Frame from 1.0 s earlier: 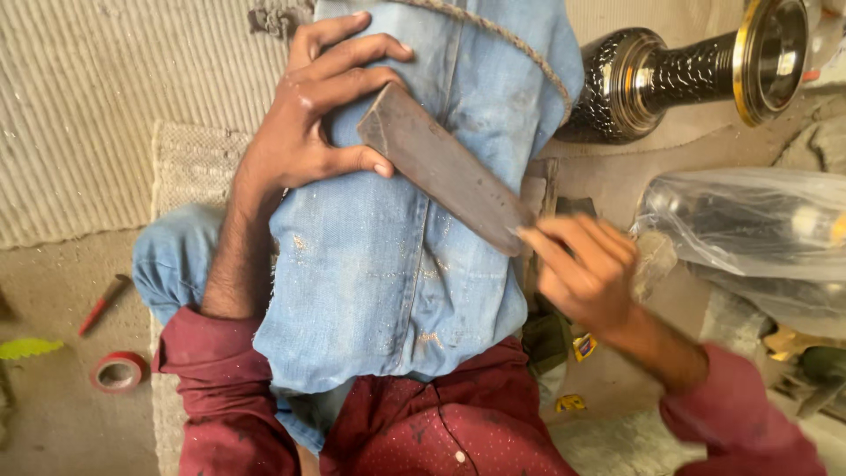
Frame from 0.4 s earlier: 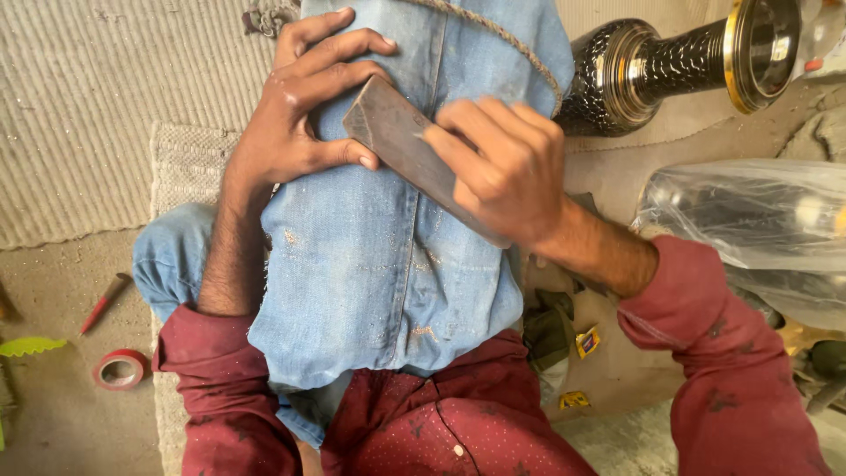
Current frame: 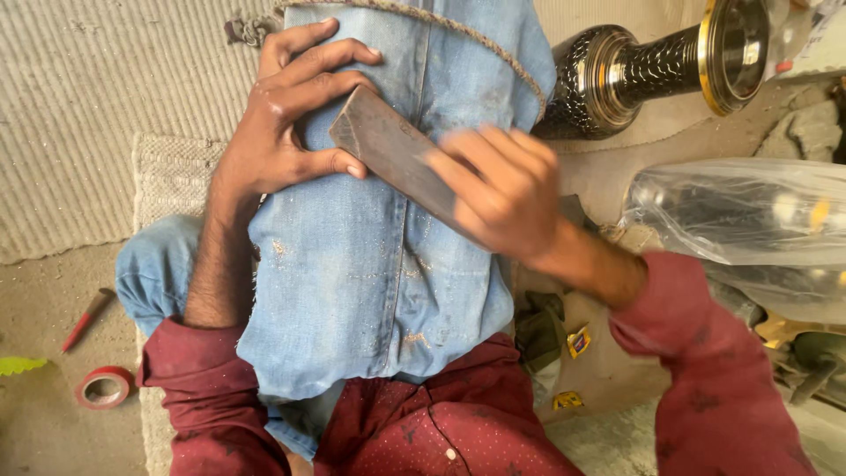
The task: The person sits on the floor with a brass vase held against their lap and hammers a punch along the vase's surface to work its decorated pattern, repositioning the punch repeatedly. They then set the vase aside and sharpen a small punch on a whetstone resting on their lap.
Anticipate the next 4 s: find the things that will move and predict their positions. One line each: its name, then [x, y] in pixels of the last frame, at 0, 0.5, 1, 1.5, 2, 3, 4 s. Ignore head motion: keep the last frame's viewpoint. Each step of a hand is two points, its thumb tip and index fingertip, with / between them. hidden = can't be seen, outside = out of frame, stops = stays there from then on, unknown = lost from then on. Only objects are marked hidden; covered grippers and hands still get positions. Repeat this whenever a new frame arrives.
small thin metal punch: [428, 159] [411, 151] [436, 159] [514, 239] [517, 250] [515, 247] [514, 243]
left hand: [382, 190]/[381, 83] [394, 190]/[394, 74] [378, 188]/[372, 89] [376, 195]/[376, 92] [365, 199]/[362, 102] [363, 203]/[361, 104] [377, 199]/[371, 96]
right hand: [478, 193]/[453, 170] [475, 193]/[451, 167] [482, 192]/[450, 163] [545, 247]/[523, 232] [535, 251]/[526, 244] [543, 257]/[526, 243] [541, 250]/[520, 242]

